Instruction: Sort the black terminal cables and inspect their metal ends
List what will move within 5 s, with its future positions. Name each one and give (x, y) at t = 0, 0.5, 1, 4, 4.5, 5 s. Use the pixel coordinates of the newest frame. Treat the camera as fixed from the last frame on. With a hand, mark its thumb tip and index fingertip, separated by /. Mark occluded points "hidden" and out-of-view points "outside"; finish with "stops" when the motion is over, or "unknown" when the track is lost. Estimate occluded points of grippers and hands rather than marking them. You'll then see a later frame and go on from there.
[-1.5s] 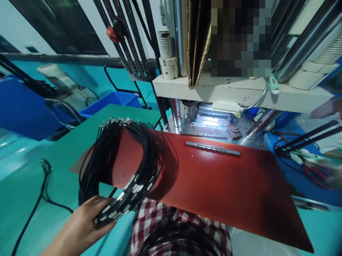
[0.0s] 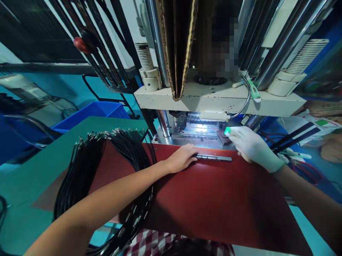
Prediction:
bundle of black terminal cables: (104, 181) (104, 181) (104, 181) (116, 185) (139, 171) (126, 178)
notched metal fixture bar: (209, 157) (200, 144) (199, 144) hidden hidden hidden
left hand: (198, 158)/(199, 156) (191, 145)/(192, 143) (186, 151)/(188, 143) (130, 236)/(125, 233) (135, 240)/(134, 238) (126, 251)/(133, 234)

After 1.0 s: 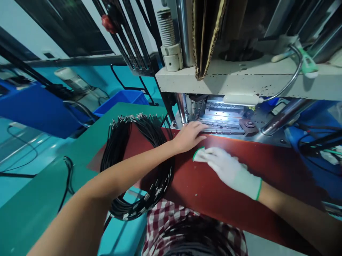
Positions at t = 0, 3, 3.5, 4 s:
bundle of black terminal cables: (138, 164) (141, 161) (160, 153) (150, 157)
left hand: (203, 138)/(206, 131) (152, 203)/(148, 200) (155, 207)/(155, 205) (150, 213)/(154, 202)
right hand: (214, 158)/(204, 150) (273, 236)/(260, 215) unknown

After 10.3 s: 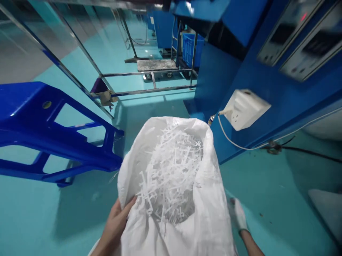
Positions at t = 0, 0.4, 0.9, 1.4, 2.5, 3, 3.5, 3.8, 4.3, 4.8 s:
white sack of plastic scraps: (174, 185) (175, 192) (169, 192) (188, 193) (207, 198) (204, 180) stops
left hand: (137, 198)/(134, 191) (130, 211)/(131, 207) (75, 215)/(66, 229) (103, 190)/(105, 196) (135, 178)/(131, 179) unknown

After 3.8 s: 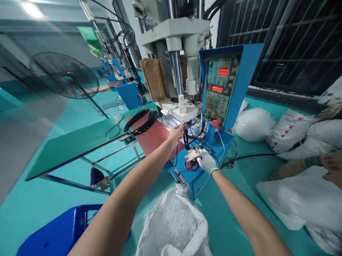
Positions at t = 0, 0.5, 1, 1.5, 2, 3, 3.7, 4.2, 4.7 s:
single black cable with metal ends: (184, 139) (193, 138) (194, 132) (192, 131) (199, 153) (229, 234) outside outside (63, 206)
left hand: (186, 124)/(185, 128) (183, 126)/(184, 129) (180, 126)/(182, 128) (177, 124)/(180, 127) (189, 144)/(193, 144) outside outside outside (24, 244)/outside
right hand: (200, 158)/(200, 150) (208, 150)/(210, 148) (211, 144)/(212, 142) (212, 150)/(212, 148) (200, 148)/(200, 148) (182, 212)/(178, 209) outside outside (70, 196)/(72, 201)

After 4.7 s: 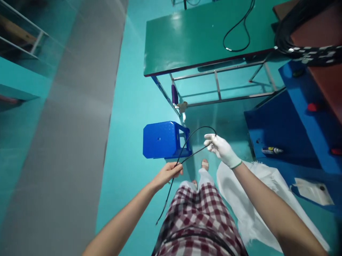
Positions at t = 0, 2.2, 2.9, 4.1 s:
single black cable with metal ends: (195, 135) (271, 137) (214, 23) (209, 8)
left hand: (183, 162)/(181, 173) (250, 155)/(231, 163) (190, 12)/(193, 11) outside

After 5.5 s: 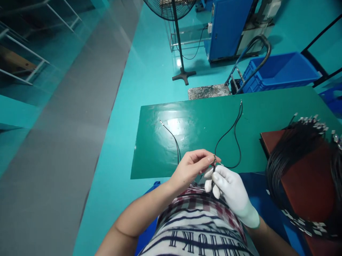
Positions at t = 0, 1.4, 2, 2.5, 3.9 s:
single black cable with metal ends: (214, 165) (206, 164) (203, 161) (201, 160) (210, 153)
left hand: (215, 156)/(221, 162) (205, 157)/(205, 163) (205, 161)/(202, 159) (204, 156)/(202, 157) (200, 166)/(197, 167)
right hand: (210, 171)/(206, 180) (202, 169)/(207, 177) (201, 164)/(202, 181) (199, 162)/(201, 175) (204, 147)/(199, 151)

